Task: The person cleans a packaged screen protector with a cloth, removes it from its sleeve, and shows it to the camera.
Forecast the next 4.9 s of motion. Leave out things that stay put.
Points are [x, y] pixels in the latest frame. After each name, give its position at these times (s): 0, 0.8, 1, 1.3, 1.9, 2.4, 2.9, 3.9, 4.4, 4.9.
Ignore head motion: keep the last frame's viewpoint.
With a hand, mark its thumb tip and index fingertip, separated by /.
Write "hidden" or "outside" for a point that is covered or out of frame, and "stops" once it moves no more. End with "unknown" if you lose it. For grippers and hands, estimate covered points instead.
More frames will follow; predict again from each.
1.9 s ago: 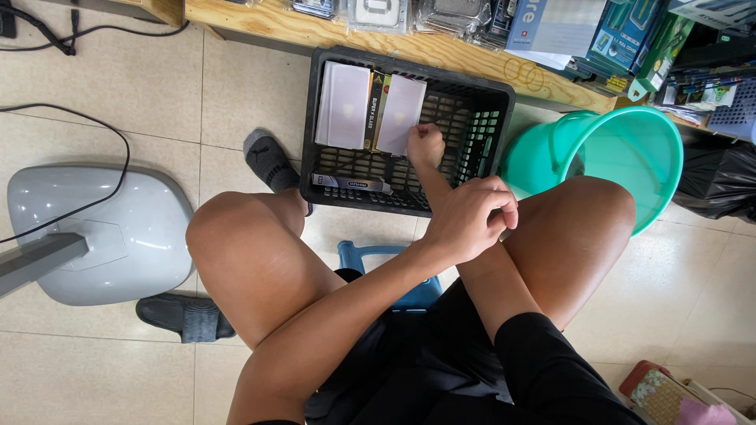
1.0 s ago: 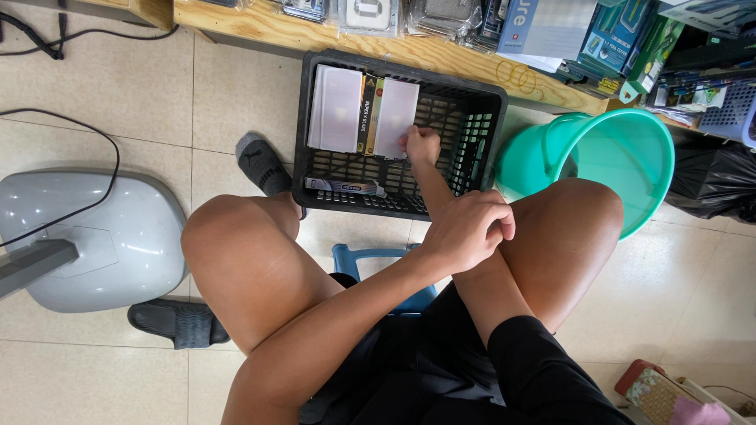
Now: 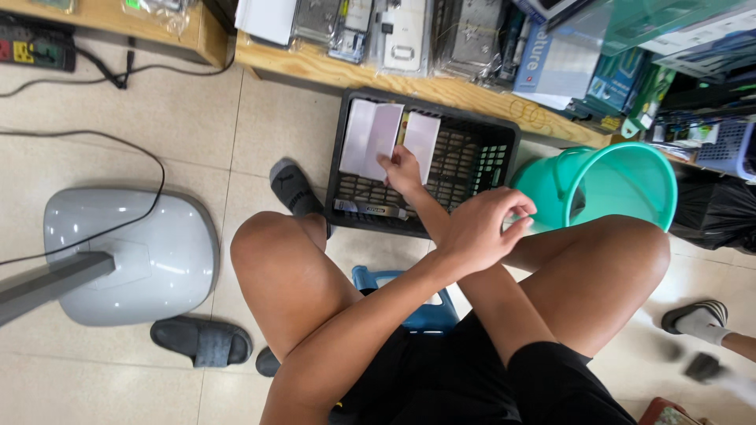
white translucent sleeve: [380, 141] [498, 161] [493, 158] [497, 156] [520, 168] [525, 186] [497, 160] [533, 119] [532, 116] [539, 121]
purple tempered glass screen protector: hidden hidden hidden hidden [560, 154] [617, 171] [704, 161] [557, 165] [562, 165] [564, 168]
left hand: [528, 221]/[531, 215] [537, 163]/[493, 130] [519, 144]/[494, 124] [527, 152]/[508, 127] [522, 198]/[526, 141] [543, 228]/[548, 158] [516, 163]/[494, 118] [548, 165]/[557, 142] [538, 160]/[548, 141] [548, 167]/[556, 146]
right hand: [382, 155]/[389, 160] [511, 216]/[524, 204] [505, 231]/[516, 199] [510, 211]/[522, 204] [571, 162]/[568, 163] [610, 210]/[617, 126] outside/[702, 122] [604, 148]/[540, 140] [612, 144]/[548, 142] [607, 148]/[544, 152]

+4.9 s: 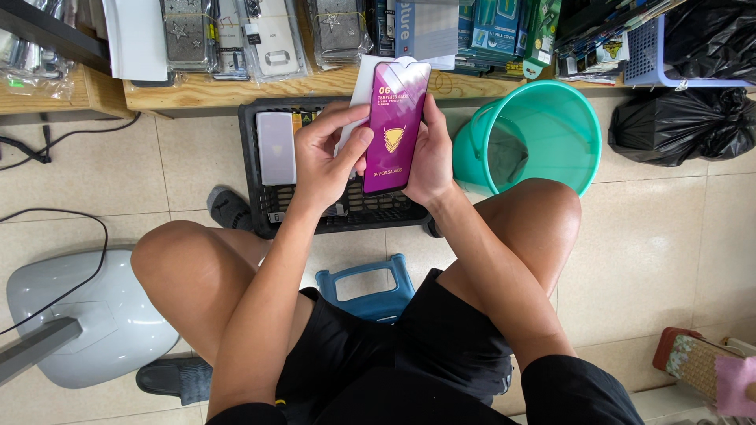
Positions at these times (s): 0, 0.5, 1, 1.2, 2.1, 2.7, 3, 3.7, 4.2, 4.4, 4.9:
white translucent sleeve: [363, 87] [359, 82] [358, 82] [351, 93] [337, 117] [331, 113] [330, 112] [348, 132] [370, 143] [378, 155] [386, 167]
purple tempered glass screen protector: [396, 126] [391, 123] [393, 122] [394, 120] [366, 106] [365, 110] [367, 114] [380, 111] [469, 72] [498, 66] [469, 80]
left hand: [371, 130]/[370, 107] [367, 126]/[365, 102] [365, 123]/[362, 103] [364, 123]/[351, 90] [341, 113]/[357, 106] [333, 109]/[343, 100] [336, 110]/[347, 100] [359, 116]/[364, 107] [363, 123]/[369, 119] [378, 137]/[335, 160] [394, 166]/[386, 163]
right hand: [428, 95]/[371, 117] [422, 95]/[375, 108] [424, 98]/[380, 108] [430, 98]/[380, 107] [377, 126]/[396, 81] [394, 119]/[392, 93] [395, 124]/[394, 94] [365, 141]/[402, 90] [502, 79]/[450, 50] [555, 72]/[474, 38] [517, 73]/[436, 67]

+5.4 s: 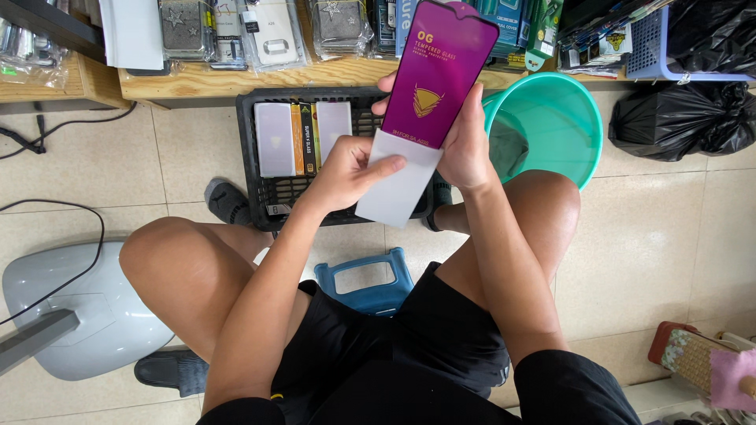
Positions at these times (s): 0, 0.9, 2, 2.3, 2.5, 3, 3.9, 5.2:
white translucent sleeve: [396, 179] [366, 143] [341, 136] [338, 136] [331, 128] [330, 122] [335, 127] [335, 127]
white translucent sleeve: [275, 139] [275, 139] [275, 139] [275, 139] [275, 139] [275, 139] [276, 138] [342, 109]
left hand: [406, 165]/[368, 179] [370, 122]/[369, 136] [397, 169]/[403, 184] [407, 175]/[409, 177] [412, 173]/[417, 174] [421, 177]/[423, 176] [416, 178]/[417, 177] [364, 111]/[295, 80]
right hand: [475, 86]/[397, 78] [410, 97]/[387, 82] [348, 150]/[355, 150] [344, 149]/[357, 138] [314, 148]/[349, 121] [321, 150]/[337, 120] [288, 156]/[293, 149] [375, 140]/[377, 119]

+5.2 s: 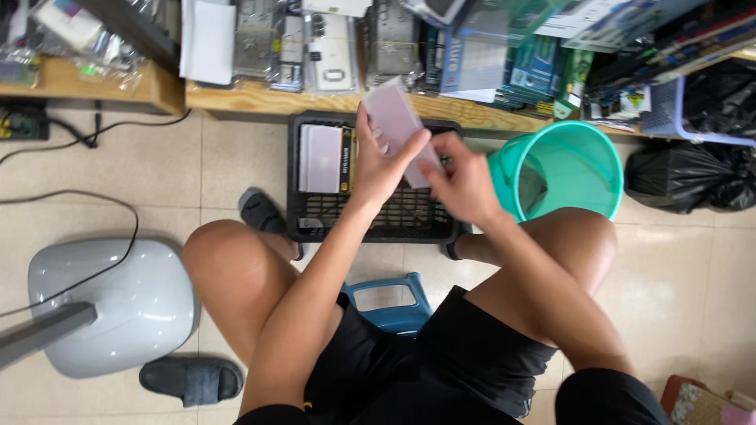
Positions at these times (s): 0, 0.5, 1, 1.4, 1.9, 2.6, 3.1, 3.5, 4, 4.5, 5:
white translucent sleeve: [402, 132] [399, 143] [431, 145] [431, 149] [441, 171] [420, 116] [415, 96] [418, 97] [418, 100] [423, 96] [422, 94]
purple tempered glass screen protector: hidden hidden [455, 128] [476, 125] [522, 111] [465, 141] [448, 142] [450, 142] stops
left hand: [430, 134]/[360, 104] [417, 129]/[397, 111] [437, 172]/[425, 114] [433, 177]/[429, 119] [461, 205]/[455, 134] [420, 131]/[436, 114] [426, 129]/[432, 110] [426, 134]/[433, 113] [426, 138]/[432, 116] [429, 138]/[434, 114] [429, 136]/[433, 109]
right hand: [427, 162]/[430, 144] [415, 196]/[416, 172] [473, 131]/[466, 127] [498, 123]/[493, 125] [510, 135]/[513, 84] [505, 112]/[441, 122] [485, 112]/[421, 135] [483, 116]/[423, 136] [484, 127]/[428, 142] [481, 122]/[426, 138] [479, 118]/[426, 139]

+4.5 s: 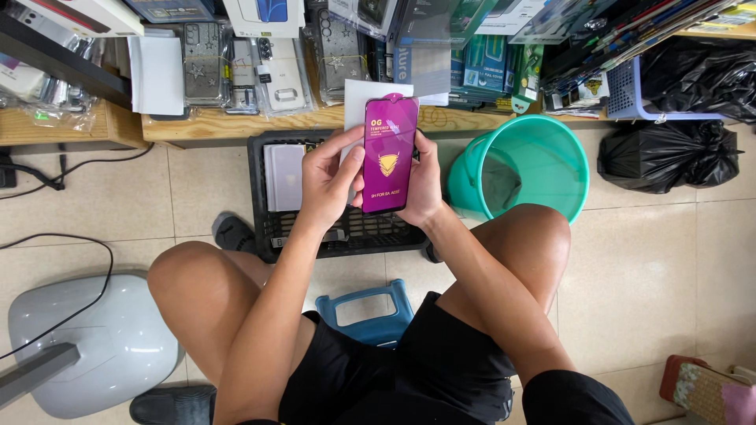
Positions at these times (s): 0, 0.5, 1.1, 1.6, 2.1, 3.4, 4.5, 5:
white translucent sleeve: [357, 112] [354, 111] [349, 112] [352, 130] [347, 141] [335, 133] [343, 139] [351, 159]
purple tempered glass screen protector: [389, 153] [386, 152] [383, 153] [391, 110] [373, 128] [371, 133] [373, 134] [429, 108]
left hand: [362, 155]/[365, 130] [360, 154]/[363, 126] [353, 155]/[356, 126] [342, 142]/[345, 125] [352, 148]/[363, 143] [343, 144]/[352, 140] [356, 149]/[359, 140] [343, 140]/[353, 155]
right hand: [414, 133]/[361, 154] [411, 130]/[360, 156] [411, 130]/[363, 150] [416, 129]/[389, 123] [368, 161]/[401, 114] [392, 143]/[396, 125] [379, 151]/[394, 120] [405, 147]/[421, 96]

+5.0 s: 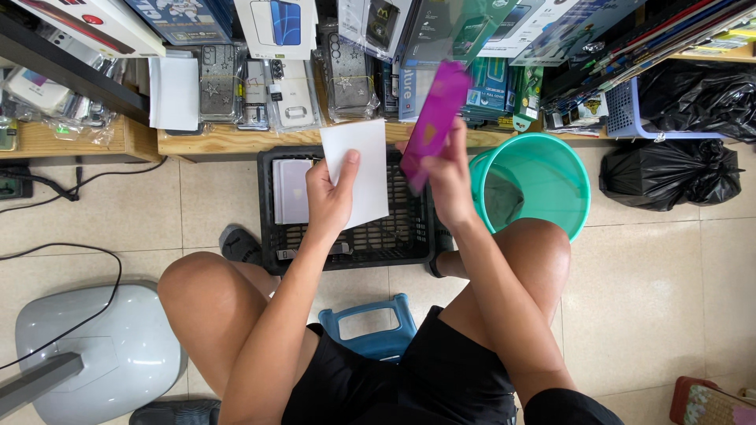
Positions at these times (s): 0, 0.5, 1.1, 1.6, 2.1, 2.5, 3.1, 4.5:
white translucent sleeve: [359, 172] [398, 188] [397, 219] [393, 215] [365, 185] [364, 178] [351, 187] [343, 185]
purple tempered glass screen protector: [435, 125] [490, 118] [445, 130] [426, 150] hidden hidden hidden hidden
left hand: [352, 155]/[361, 169] [404, 182]/[381, 211] [412, 210]/[398, 227] [403, 199]/[403, 209] [369, 162]/[366, 183] [333, 165]/[334, 161] [426, 240]/[422, 239] [425, 230]/[425, 220]
right hand: [412, 161]/[428, 114] [543, 124]/[459, 108] [487, 132]/[397, 136] [500, 128]/[447, 114] [400, 156]/[391, 138] [368, 177]/[365, 179] [355, 191]/[361, 190] [291, 207]/[311, 193]

